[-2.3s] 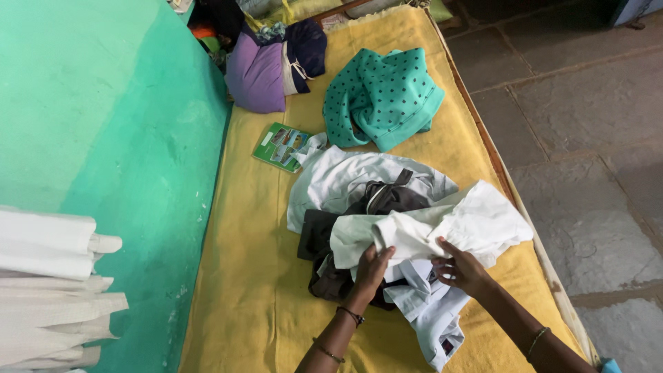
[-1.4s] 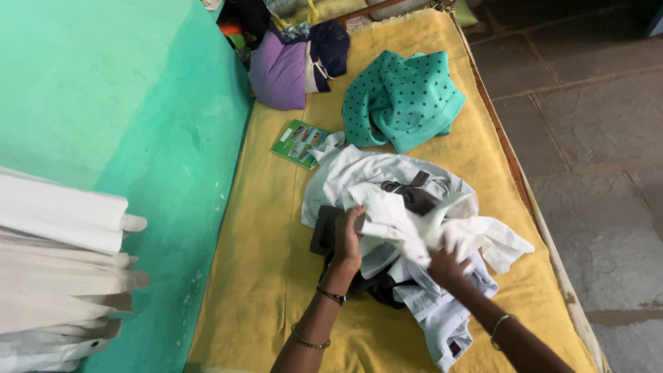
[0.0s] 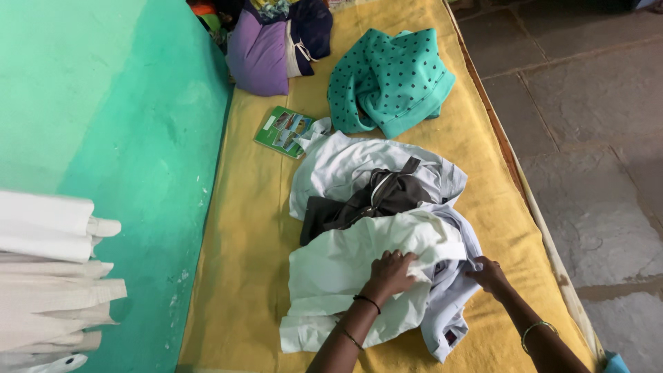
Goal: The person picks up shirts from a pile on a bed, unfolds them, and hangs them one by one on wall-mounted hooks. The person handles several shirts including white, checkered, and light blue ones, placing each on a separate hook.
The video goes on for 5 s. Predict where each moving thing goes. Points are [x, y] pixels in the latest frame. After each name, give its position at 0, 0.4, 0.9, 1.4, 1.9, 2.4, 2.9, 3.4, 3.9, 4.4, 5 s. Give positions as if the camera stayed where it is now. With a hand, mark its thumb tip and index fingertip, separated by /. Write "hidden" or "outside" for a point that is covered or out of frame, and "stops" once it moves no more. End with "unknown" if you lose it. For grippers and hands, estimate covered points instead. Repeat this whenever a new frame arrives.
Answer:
plain white shirt: [357, 278] [356, 267] [400, 250] stops
pale fine-checkered shirt: [357, 166] [357, 166] [357, 166] [357, 166] [380, 165] [370, 150] [377, 144] [400, 124] [416, 172] [410, 180] [469, 144]
dark brown trousers: [365, 205] [365, 205] [365, 205] [369, 200] [372, 223] [366, 213] stops
light blue shirt: [452, 290] [470, 265] stops
left hand: [414, 277]/[412, 257] [427, 244]/[406, 219] [423, 247]/[403, 207] [417, 202]/[402, 173] [411, 239]/[406, 241] [430, 173]/[425, 178] [423, 121]/[428, 129] [487, 75]/[453, 75] [438, 114]/[441, 89] [432, 122]/[442, 96] [390, 103]/[425, 43]
right hand: [458, 269]/[471, 255] [467, 210]/[472, 206] [426, 243]/[432, 211] [458, 190]/[458, 201] [444, 191]/[446, 194] [429, 184]/[428, 162] [437, 140]/[442, 114] [456, 123]/[454, 128] [464, 137]/[443, 121] [444, 139]/[435, 120] [575, 20]/outside

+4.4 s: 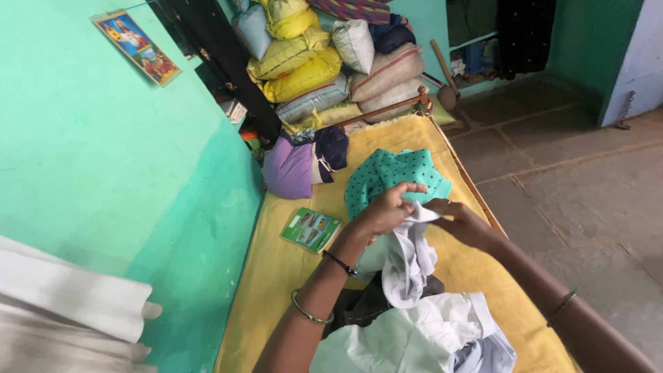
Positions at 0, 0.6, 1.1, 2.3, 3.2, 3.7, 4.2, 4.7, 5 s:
pale fine-checkered shirt: [404, 259] [442, 225] [483, 243] outside outside outside outside outside outside
left hand: [417, 209]/[424, 190] [375, 192]/[393, 154] [517, 240]/[494, 175] outside/[349, 360] outside outside outside outside unknown
right hand: [430, 224]/[422, 209] [479, 144]/[468, 129] [551, 153]/[534, 138] [378, 368]/[394, 356] outside outside outside outside unknown

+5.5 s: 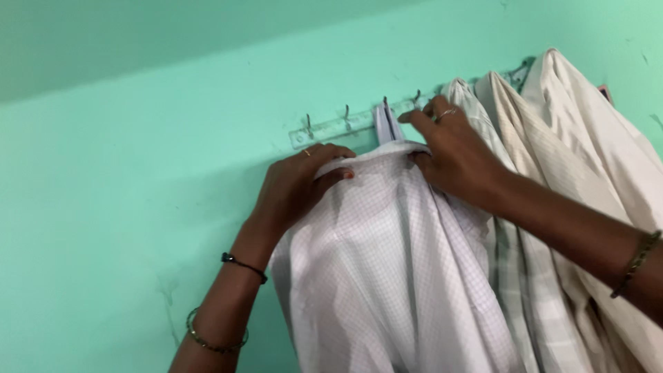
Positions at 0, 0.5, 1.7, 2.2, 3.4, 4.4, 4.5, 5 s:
pale fine-checkered shirt: [383, 269] [384, 255] [403, 238] [411, 276] [427, 267] [449, 295] [450, 311] outside
left hand: [349, 175]/[348, 155] [339, 154]/[334, 146] [338, 101]/[335, 95] [369, 165]/[366, 156] [355, 316]/[334, 291] outside outside outside
right hand: [421, 158]/[404, 126] [382, 166]/[362, 137] [373, 94]/[366, 76] [385, 177]/[387, 158] [489, 272]/[488, 261] outside outside outside

